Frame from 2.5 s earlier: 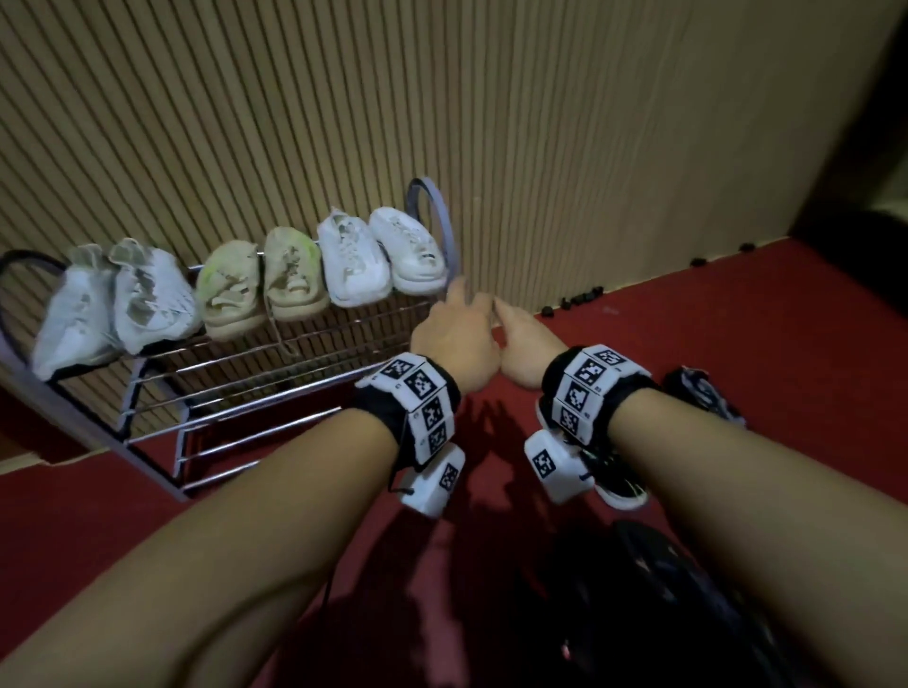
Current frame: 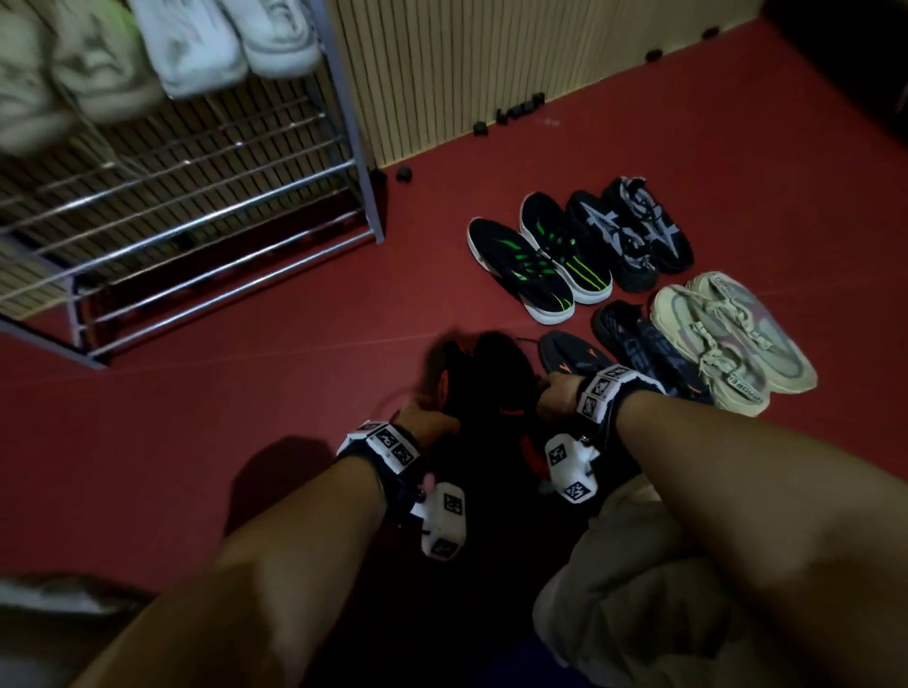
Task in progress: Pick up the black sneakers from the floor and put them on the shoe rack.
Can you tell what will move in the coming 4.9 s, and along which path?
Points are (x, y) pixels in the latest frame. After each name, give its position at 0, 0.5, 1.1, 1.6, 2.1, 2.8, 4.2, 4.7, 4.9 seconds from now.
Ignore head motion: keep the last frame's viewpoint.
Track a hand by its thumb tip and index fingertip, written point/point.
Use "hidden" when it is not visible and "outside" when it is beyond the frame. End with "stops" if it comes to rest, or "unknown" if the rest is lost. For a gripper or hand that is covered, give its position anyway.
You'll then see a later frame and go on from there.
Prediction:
black sneaker with gray stripes: (457, 386) (275, 349) (24, 285) (42, 266) (22, 264) outside outside stops
black sneaker with red heel tab: (508, 390) (359, 312) (172, 254) (156, 243) (152, 244) (127, 246) (80, 216) (78, 228) (78, 228)
left hand: (468, 429)/(451, 415) (261, 373)/(248, 371) outside outside (31, 281)/(4, 275) (29, 293)/outside (104, 256)/(65, 257) (431, 273)/(416, 247) (546, 314)/(529, 288)
right hand: (530, 416)/(541, 390) (380, 327)/(367, 314) (138, 259)/(123, 252) (138, 253)/(107, 230) (123, 270)/(123, 245) (100, 264)/(115, 242) (187, 214)/(204, 192) (508, 214)/(512, 212) (621, 256)/(620, 252)

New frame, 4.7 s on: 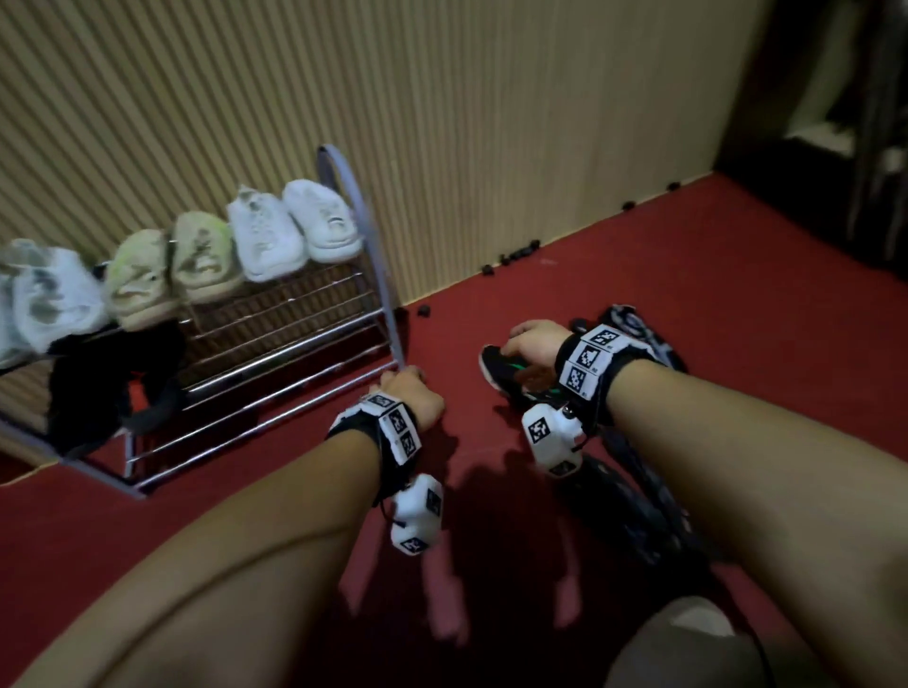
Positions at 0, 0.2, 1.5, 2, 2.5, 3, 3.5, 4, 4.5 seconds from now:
dark sneaker with gray heel tab: (603, 504) (603, 504) (599, 482) (594, 479) (584, 474) (466, 456) (235, 404) (215, 365) (228, 356)
dark sneaker with orange marks: (660, 504) (660, 504) hidden hidden (632, 466) (539, 424) (312, 365) (281, 337) (284, 337)
left hand: (439, 405)/(425, 382) (543, 436)/(527, 411) (635, 534)/(635, 536) (638, 523)/(595, 511) (617, 518)/(573, 512) (451, 466)/(452, 470) (228, 426)/(235, 422) (208, 394)/(206, 375) (214, 374)/(204, 362)
right hand: (501, 354)/(505, 350) (603, 381)/(603, 376) unknown

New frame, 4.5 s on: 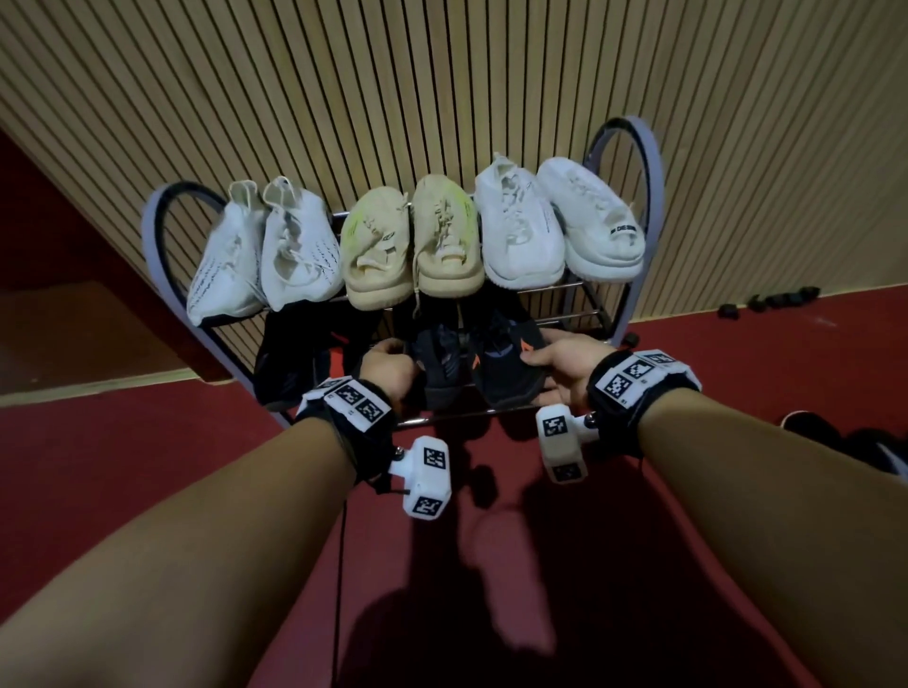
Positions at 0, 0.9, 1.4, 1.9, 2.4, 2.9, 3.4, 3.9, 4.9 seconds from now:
dark sneaker with gray heel tab: (440, 355) (421, 349) (413, 342) (412, 342) (416, 339) (408, 344) stops
dark sneaker with orange marks: (505, 352) (484, 351) (469, 344) (467, 340) (469, 337) stops
black sneaker with green stripes: (822, 539) (822, 539) (822, 539) (822, 539) (822, 539) (822, 539) (822, 539) (814, 518) (802, 504)
black sneaker with green stripes: (814, 467) (814, 467) (814, 467) (814, 467) (814, 467) (814, 467) (814, 467) (810, 496) (805, 498)
left hand: (421, 370)/(412, 351) (450, 401)/(395, 346) (421, 379)/(397, 364) (425, 380)/(398, 372) (436, 395)/(401, 366) (614, 450)/(585, 401) (855, 559)/(823, 543) (862, 621)/(835, 569) (849, 573)/(827, 558)
right hand: (522, 361)/(510, 343) (503, 394)/(506, 357) (492, 379)/(499, 345) (486, 370)/(498, 338) (491, 379)/(497, 350) (731, 428)/(725, 402) outside outside outside

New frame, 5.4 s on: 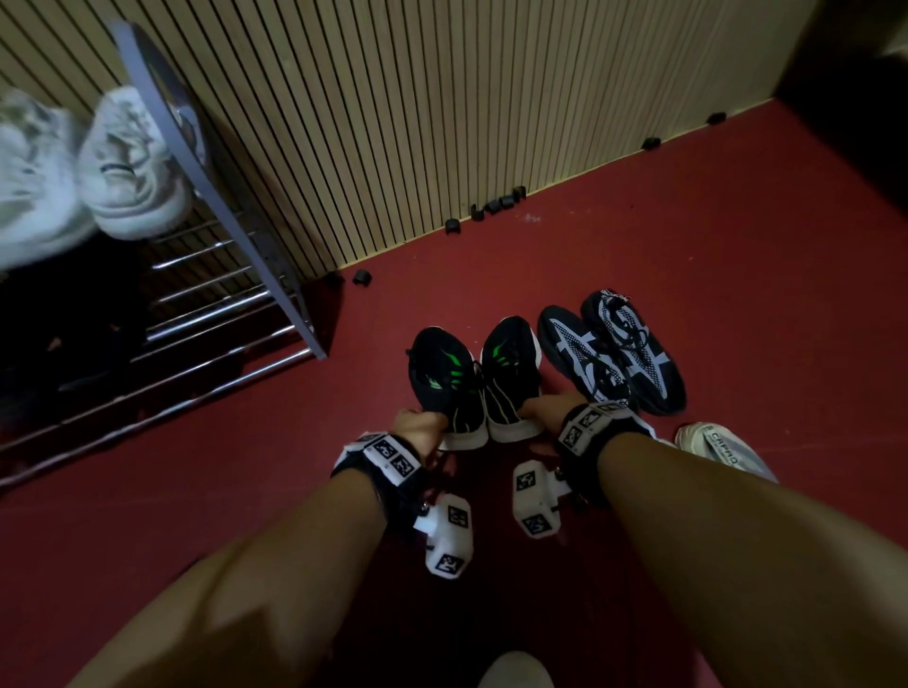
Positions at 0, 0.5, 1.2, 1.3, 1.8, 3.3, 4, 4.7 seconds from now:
black sneaker with green stripes: (447, 386) (356, 400) outside outside outside (10, 485) (6, 473) outside
black sneaker with green stripes: (493, 378) (454, 374) (229, 380) (212, 383) (201, 420) (116, 438) (70, 450) (47, 449)
left hand: (447, 423)/(444, 424) (342, 425)/(342, 426) outside outside outside outside outside outside

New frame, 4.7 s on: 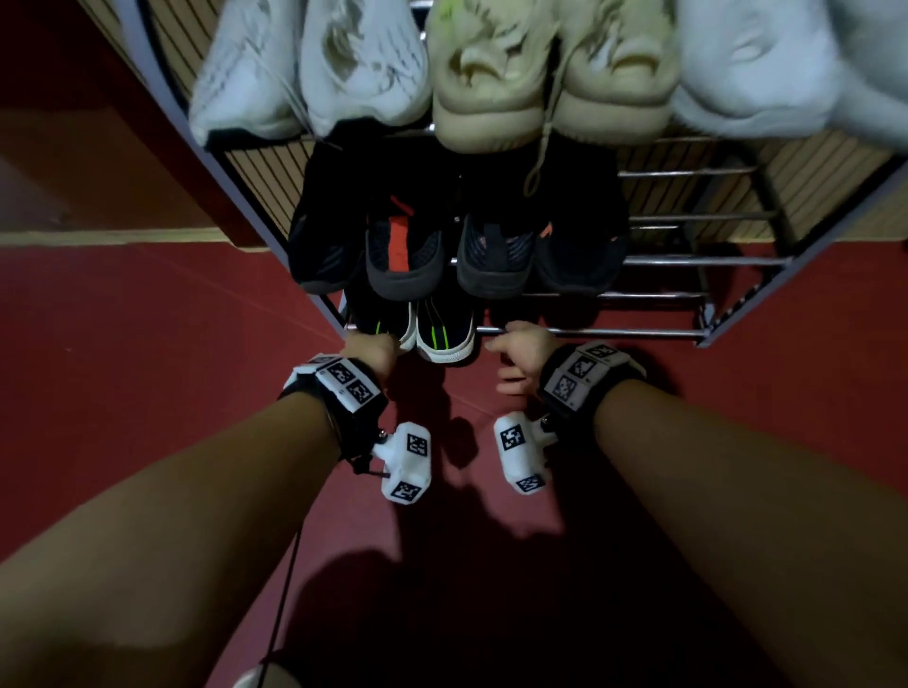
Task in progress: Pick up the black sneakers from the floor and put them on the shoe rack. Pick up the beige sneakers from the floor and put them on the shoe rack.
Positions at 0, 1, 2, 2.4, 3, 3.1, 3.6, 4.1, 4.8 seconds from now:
beige sneaker with pink panels: hidden outside outside outside outside outside outside outside (726, 340)
left hand: (394, 342)/(384, 337) outside outside outside outside outside outside outside (832, 378)/(722, 332)
right hand: (481, 346)/(496, 329) outside outside outside outside outside outside unknown

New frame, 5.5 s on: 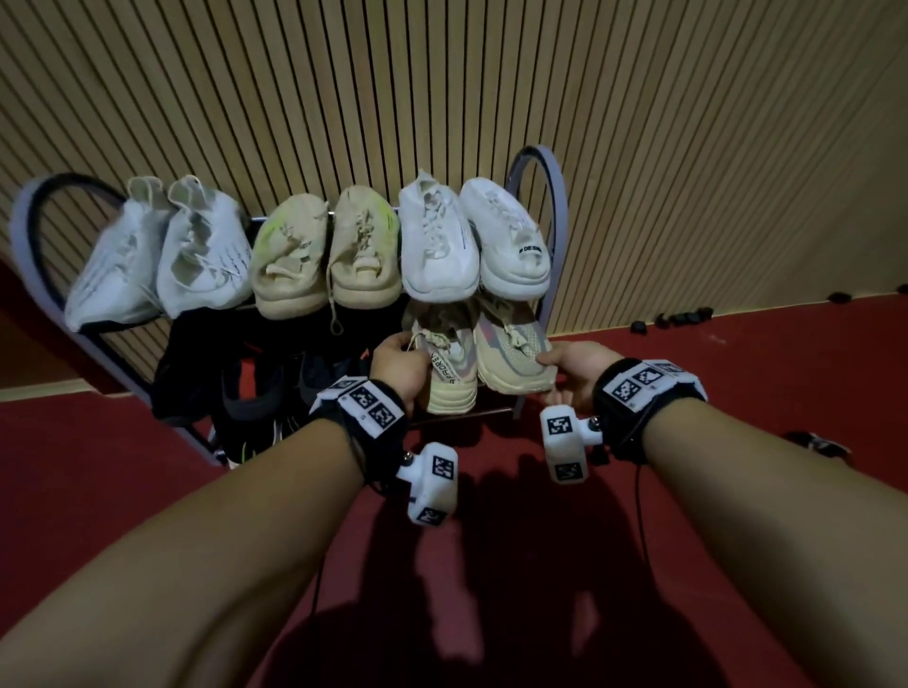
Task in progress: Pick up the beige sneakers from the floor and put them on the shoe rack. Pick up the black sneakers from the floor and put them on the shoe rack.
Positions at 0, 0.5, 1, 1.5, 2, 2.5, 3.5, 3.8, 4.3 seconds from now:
beige sneaker with pink panels: (445, 357) (454, 348) (457, 337) (455, 338) (450, 330) (449, 338) (450, 337) (449, 329) (480, 345)
left hand: (435, 350)/(425, 340) (436, 331)/(437, 328) (490, 374)/(445, 340) (466, 388)/(446, 356) (470, 353)/(440, 347) (466, 372)/(439, 342) (469, 375)/(442, 340) (472, 383)/(457, 350) (653, 455)/(637, 398)
right hand: (539, 363)/(532, 366) (525, 353)/(525, 355) (518, 367)/(516, 363) (520, 377)/(515, 361) (516, 356)/(507, 342) (522, 373)/(518, 369) (509, 357)/(528, 353) (527, 347)/(537, 356) (720, 426)/(727, 440)

